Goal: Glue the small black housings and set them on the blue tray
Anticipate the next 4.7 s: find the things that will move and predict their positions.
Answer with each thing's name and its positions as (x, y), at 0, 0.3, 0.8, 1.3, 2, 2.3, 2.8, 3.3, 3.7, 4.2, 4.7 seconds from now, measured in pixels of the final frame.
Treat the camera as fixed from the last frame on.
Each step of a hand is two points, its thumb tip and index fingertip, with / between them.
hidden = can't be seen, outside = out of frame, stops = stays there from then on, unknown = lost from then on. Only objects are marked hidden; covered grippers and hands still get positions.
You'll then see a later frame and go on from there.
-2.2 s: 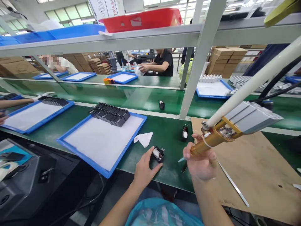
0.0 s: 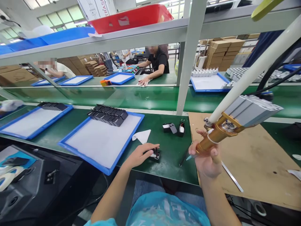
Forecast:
gold glue dispenser with blue nozzle: (219, 131) (219, 132) (223, 134) (225, 135) (229, 137) (226, 136) (218, 134) (198, 128) (200, 129) (198, 129) (194, 129)
small black housing: (155, 154) (155, 155) (159, 157) (140, 142) (136, 144) stops
small black housing: (182, 128) (182, 128) (182, 128) (182, 128) (184, 127) (164, 151) (160, 155) (160, 159) (161, 161) (161, 160) (164, 161)
left hand: (154, 151)/(161, 146) (158, 157)/(161, 153) (163, 156)/(163, 152) (145, 143)/(144, 138) (184, 132)/(182, 121) (163, 156)/(161, 144) (166, 165)/(166, 148) (164, 163)/(161, 154) (165, 164)/(160, 158) (165, 163)/(161, 157) (168, 163)/(164, 156)
right hand: (213, 148)/(210, 134) (211, 147)/(209, 134) (213, 149)/(208, 138) (219, 151)/(214, 137) (225, 154)/(220, 138) (222, 153)/(216, 138) (209, 150)/(202, 138) (184, 144)/(181, 134) (185, 144)/(181, 138) (187, 145)/(178, 135) (177, 145)/(176, 131)

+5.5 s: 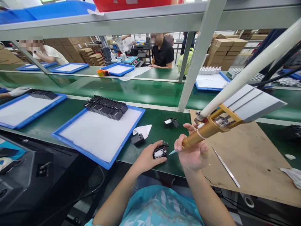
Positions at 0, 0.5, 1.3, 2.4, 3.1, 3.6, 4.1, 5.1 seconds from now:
gold glue dispenser with blue nozzle: (212, 127) (223, 127) (226, 128) (231, 120) (240, 91) (226, 93) stops
small black housing: (160, 152) (160, 148) (161, 155) (138, 142) stops
small black housing: (171, 123) (171, 123) (171, 123) (174, 122) (170, 131) (170, 132) (171, 134) (168, 136)
small black housing: outside outside outside outside outside (195, 94) (187, 105) (176, 120)
left hand: (165, 158)/(163, 141) (163, 149)/(164, 145) (166, 151)/(169, 150) (169, 125)/(172, 114) (172, 137)/(173, 126) (172, 138)/(173, 126) (170, 140)/(175, 124) (174, 144)/(176, 126)
right hand: (206, 143)/(192, 128) (214, 143)/(201, 133) (217, 144)/(203, 133) (217, 130)/(219, 122) (217, 101)/(225, 97) (195, 104)/(195, 99) (188, 99)/(192, 97) (218, 149)/(211, 141)

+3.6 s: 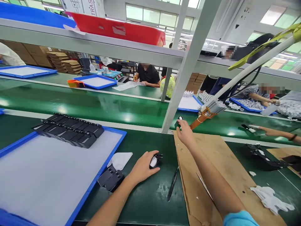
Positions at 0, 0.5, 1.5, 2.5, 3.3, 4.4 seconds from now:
small black housing: (156, 161) (156, 163) (154, 168) (149, 195) (150, 209) (150, 209)
small black housing: (180, 122) (173, 131) (161, 145) stops
black tweezers: (173, 183) (173, 183) (173, 183) (168, 185) (176, 220) (173, 209)
left hand: (158, 169)/(159, 153) (155, 172)/(160, 151) (160, 178)/(162, 153) (147, 206)/(157, 178) outside/(152, 183) outside/(153, 185)
right hand: (178, 128)/(178, 123) (172, 121)/(174, 119) (204, 181)/(197, 169) (179, 182)/(170, 180) (172, 224)/(172, 222) (172, 218)/(172, 215)

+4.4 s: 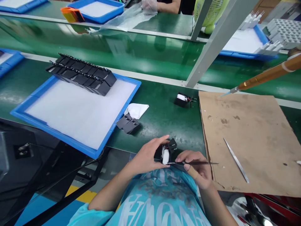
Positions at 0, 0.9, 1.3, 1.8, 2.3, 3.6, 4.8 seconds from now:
small black housing: (165, 153) (165, 153) (165, 153) (165, 153) (165, 153) (165, 153) (160, 145)
black tweezers: (192, 163) (189, 164) (189, 159) (190, 163) (189, 163) (190, 167) (216, 139)
left hand: (170, 169)/(169, 136) (170, 169)/(169, 136) (169, 167)/(169, 135) (170, 167)/(169, 135) (170, 167)/(169, 136) (170, 168)/(169, 136) (163, 150)/(165, 131)
right hand: (186, 165)/(188, 164) (183, 165)/(184, 164) (182, 162)/(182, 159) (184, 165)/(184, 163) (182, 165)/(182, 164) (183, 166)/(182, 167) (171, 148)/(167, 140)

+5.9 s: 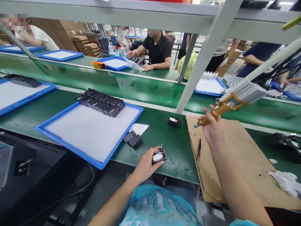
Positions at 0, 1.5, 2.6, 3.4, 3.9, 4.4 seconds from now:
gold glue dispenser with blue nozzle: (222, 109) (207, 131) (222, 139) stops
small black housing: (159, 156) (161, 156) (160, 149) (161, 157) (155, 158) (142, 145)
left hand: (162, 161)/(160, 152) (165, 161)/(162, 151) (165, 150)/(166, 145) (166, 154)/(172, 149) (163, 158)/(164, 152) (145, 149)/(138, 127)
right hand: (207, 114)/(209, 107) (195, 143)/(184, 132) (221, 150)/(205, 138) (224, 151)/(209, 142) (224, 151)/(208, 138) (224, 150)/(208, 136)

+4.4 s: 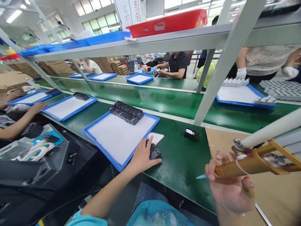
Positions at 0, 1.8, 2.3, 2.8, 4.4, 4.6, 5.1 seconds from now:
gold glue dispenser with blue nozzle: (254, 163) hidden (253, 165) (259, 167) (257, 172) (255, 170) (232, 153)
small black housing: (147, 145) (106, 112) stops
small black housing: (152, 149) (108, 114) (109, 115) stops
small black housing: (156, 154) (111, 115) (112, 116) hidden (113, 117) stops
small black housing: (191, 134) (191, 134) (191, 134) (191, 134) (180, 169) (173, 173) (172, 172)
left hand: (159, 159)/(153, 136) (115, 118)/(105, 108) (117, 117)/(104, 118) (136, 117)/(132, 118) (181, 182)/(184, 162) (174, 181)/(179, 165) (175, 178)/(172, 165)

